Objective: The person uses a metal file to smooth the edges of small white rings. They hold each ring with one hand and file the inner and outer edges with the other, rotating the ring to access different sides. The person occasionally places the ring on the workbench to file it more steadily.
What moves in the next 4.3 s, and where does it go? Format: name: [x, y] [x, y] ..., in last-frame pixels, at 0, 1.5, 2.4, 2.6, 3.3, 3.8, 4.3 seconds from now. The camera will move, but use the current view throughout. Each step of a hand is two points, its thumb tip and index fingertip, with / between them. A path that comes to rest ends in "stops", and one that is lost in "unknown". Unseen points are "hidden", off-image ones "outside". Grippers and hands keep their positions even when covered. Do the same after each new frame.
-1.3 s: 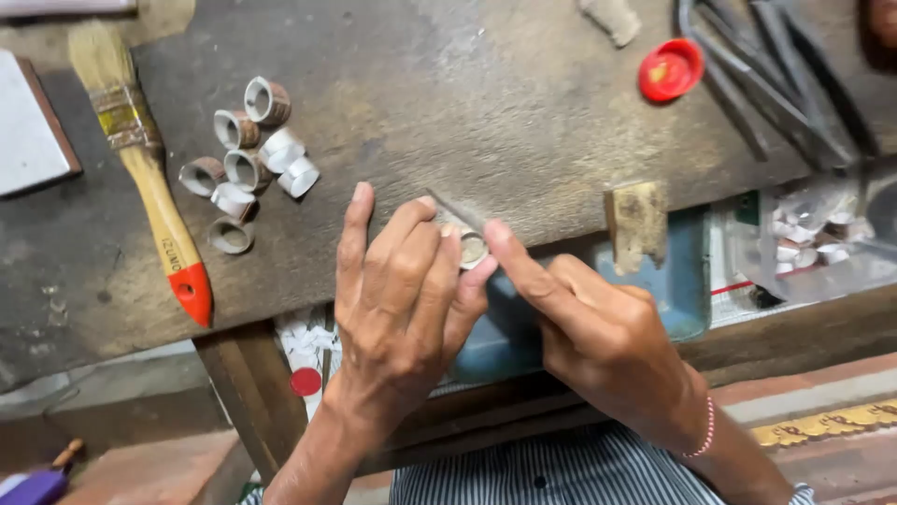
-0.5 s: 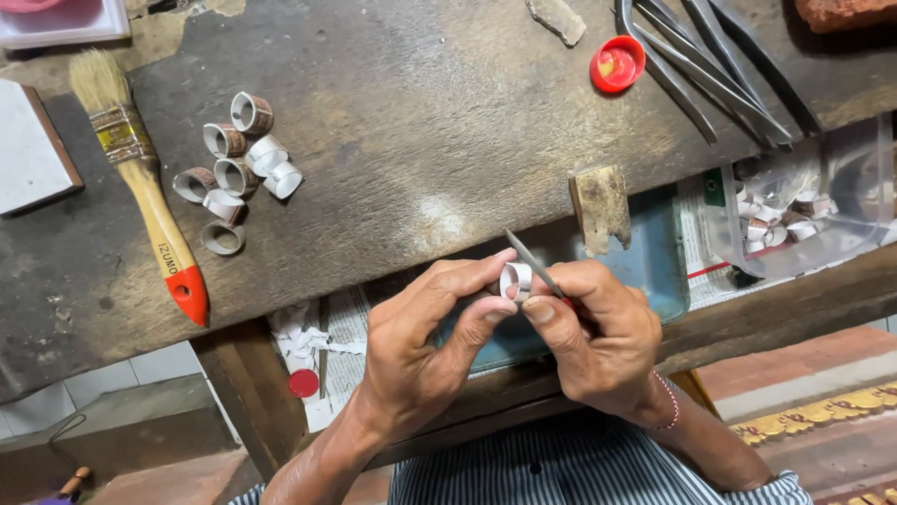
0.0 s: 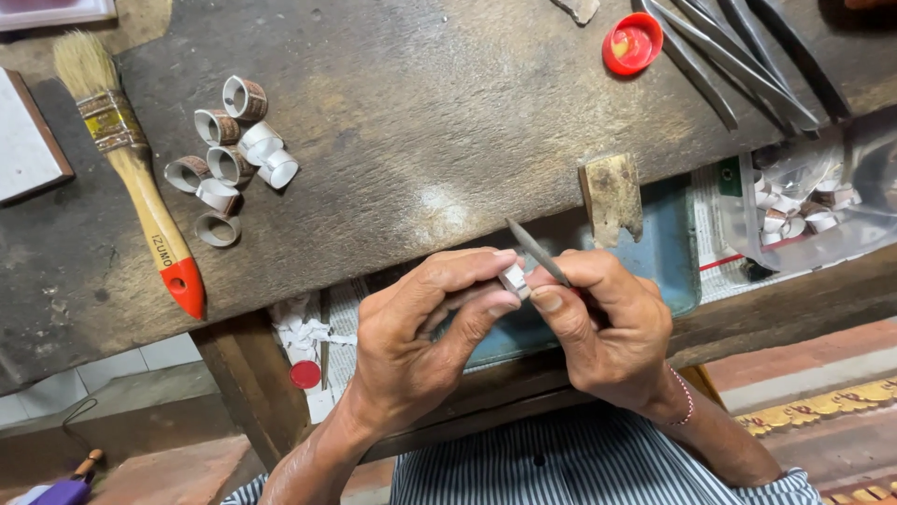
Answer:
small white ring: [514, 281] [502, 298] [508, 280] [505, 279] [502, 275] [511, 287] [508, 283]
metal file with red handle: [542, 257] [503, 241] [542, 240] [534, 239] [530, 258] [543, 253] [549, 238]
left hand: [506, 306]/[501, 262] [489, 302]/[482, 279] [509, 314]/[499, 257] [503, 303]/[496, 256] [496, 295]/[489, 250] [503, 306]/[492, 281] [507, 304]/[493, 281]
right hand: [546, 290]/[540, 282] [526, 286]/[510, 287] [536, 293]/[541, 291] [543, 288]/[536, 284] [530, 301]/[531, 283] [541, 290]/[536, 275] [551, 273]/[538, 262]

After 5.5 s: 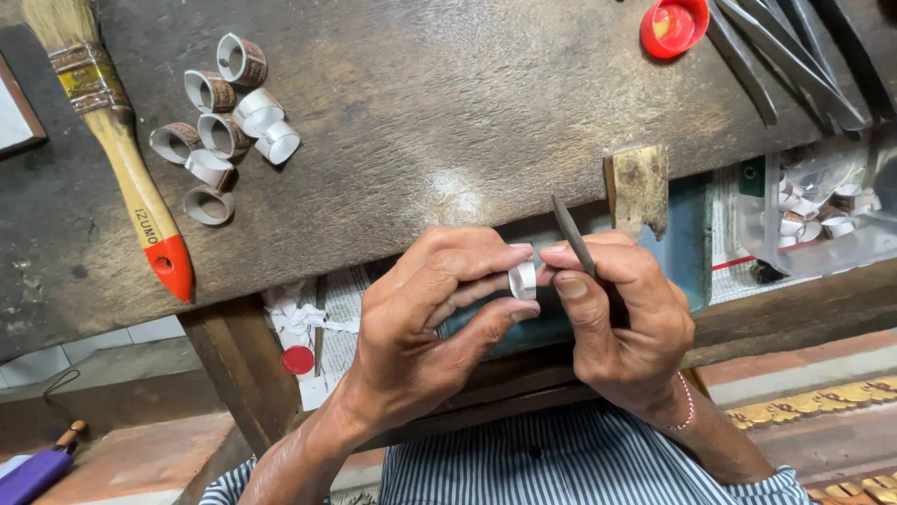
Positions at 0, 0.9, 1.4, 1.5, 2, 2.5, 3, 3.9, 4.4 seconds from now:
small white ring: [523, 281] [523, 277] [520, 283] [522, 278] [519, 279] [518, 280] [528, 284] [465, 248] [449, 225]
metal file with red handle: [575, 238] [551, 257] [509, 265] [515, 260] [521, 260] [561, 261] [570, 246] [533, 230] [508, 234]
left hand: [531, 306]/[519, 249] [529, 304]/[516, 248] [531, 312]/[520, 288] [530, 315]/[498, 272] [527, 309]/[513, 271] [519, 312]/[513, 249] [512, 311]/[507, 290] [480, 255]/[460, 240] [455, 230]/[448, 199]
right hand: [571, 275]/[558, 255] [559, 287]/[550, 265] [540, 300]/[543, 266] [545, 296]/[551, 265] [544, 297]/[552, 264] [555, 300]/[558, 271] [563, 284]/[567, 258] [562, 271]/[556, 241] [549, 281]/[532, 243]

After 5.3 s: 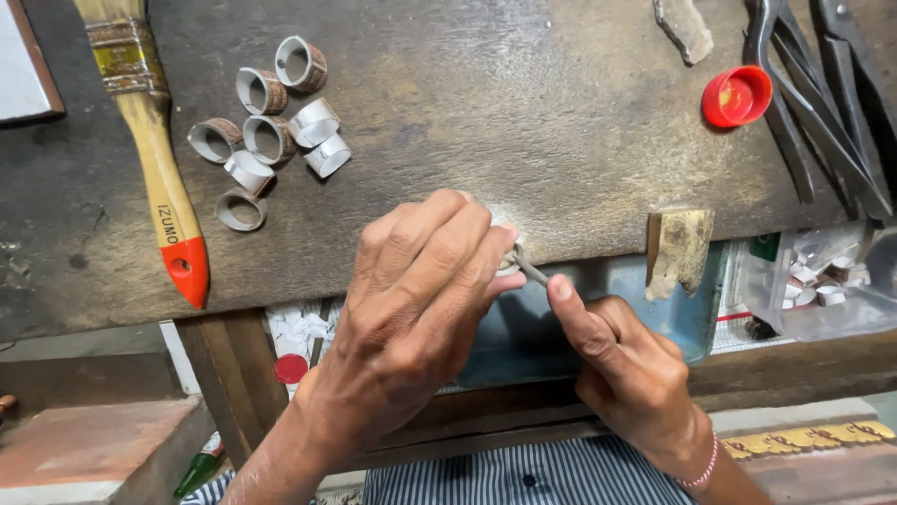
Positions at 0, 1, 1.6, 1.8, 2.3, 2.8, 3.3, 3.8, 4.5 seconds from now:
left hand: [515, 277]/[505, 238] [524, 271]/[513, 235] [522, 265]/[513, 235] [521, 260]/[510, 233] [521, 262]/[512, 237] [520, 257]/[510, 235] [515, 258]/[509, 236] [513, 260]/[513, 235] [504, 269]/[507, 236]
right hand: [614, 322]/[561, 289] [613, 315]/[567, 285] [617, 310]/[569, 277] [617, 311]/[569, 281] [606, 316]/[562, 281] [611, 303]/[561, 274] [609, 298]/[559, 272] [617, 297]/[557, 268] [619, 307]/[560, 269]

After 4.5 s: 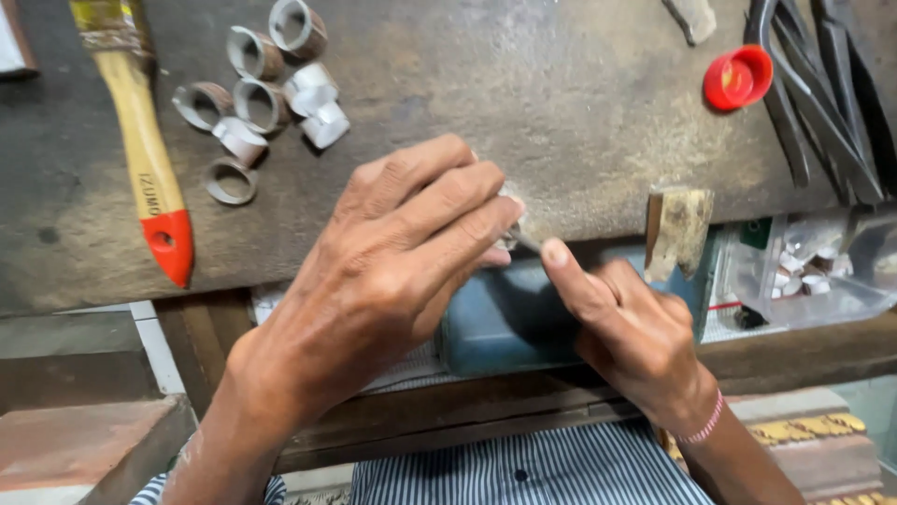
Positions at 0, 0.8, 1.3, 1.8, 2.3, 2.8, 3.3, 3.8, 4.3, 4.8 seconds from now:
metal file with red handle: [528, 243] [524, 240] [523, 243] [517, 237] [517, 237] [514, 234] [513, 233] [540, 229] [537, 233] [520, 240]
left hand: [505, 243]/[509, 208] [508, 240]/[508, 206] [517, 239]/[509, 205] [518, 239]/[508, 203] [521, 240]/[507, 201] [523, 238]/[503, 198] [521, 244]/[503, 199] [520, 246]/[503, 205] [526, 247]/[504, 206] [533, 246]/[509, 204]

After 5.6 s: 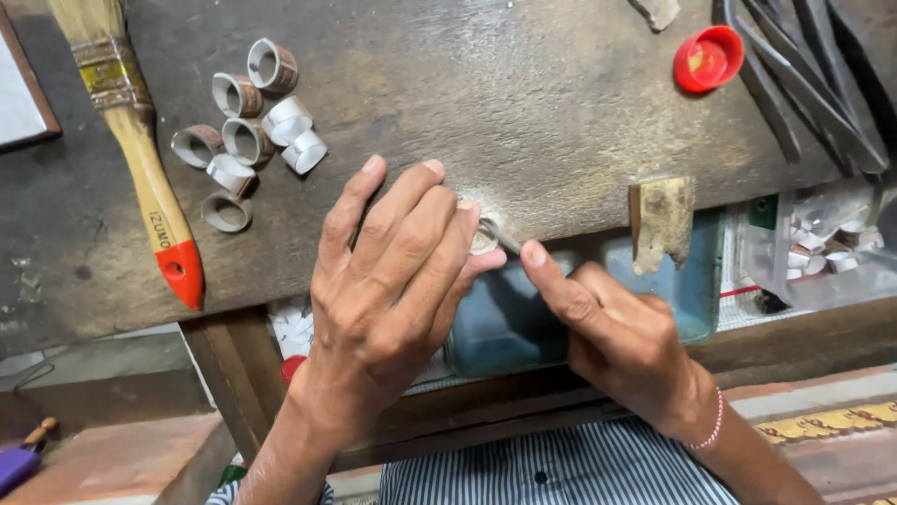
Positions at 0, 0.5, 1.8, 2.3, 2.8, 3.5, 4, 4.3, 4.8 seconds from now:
left hand: [505, 246]/[475, 219] [507, 242]/[474, 216] [492, 263]/[468, 202] [490, 238]/[477, 207] [487, 236]/[476, 209] [487, 241]/[475, 214] [483, 238]/[471, 213] [482, 245]/[474, 217] [490, 248]/[473, 211]
right hand: [592, 292]/[537, 255] [598, 288]/[536, 250] [593, 283]/[538, 253] [587, 289]/[529, 253] [604, 300]/[538, 261] [610, 305]/[542, 269] [614, 301]/[542, 265] [602, 297]/[533, 260] [595, 299]/[539, 261]

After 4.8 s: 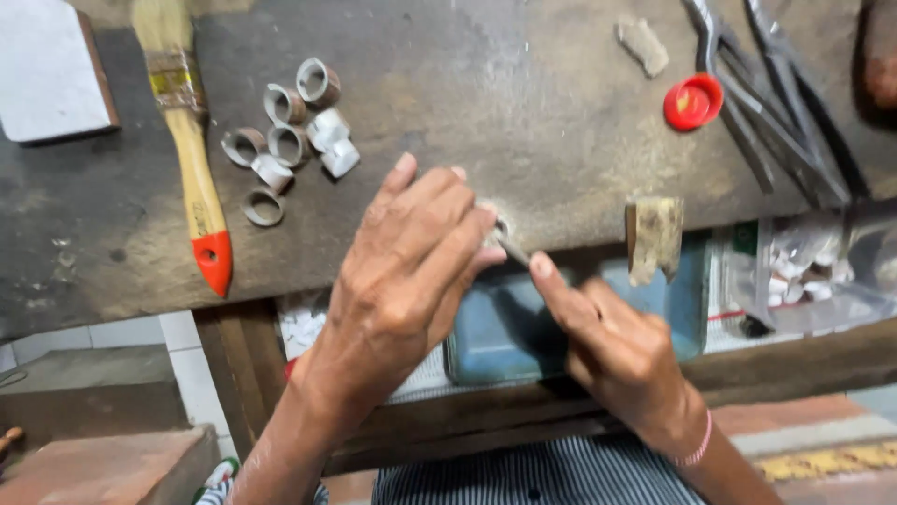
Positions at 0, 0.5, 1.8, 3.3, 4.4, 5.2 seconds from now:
metal file with red handle: [516, 252] [532, 253] [538, 256] [520, 260] stops
right hand: [593, 307]/[544, 268] [581, 298]/[566, 262] [591, 300]/[566, 270] [590, 311]/[543, 272] [605, 321]/[545, 276] [598, 317]/[550, 275]

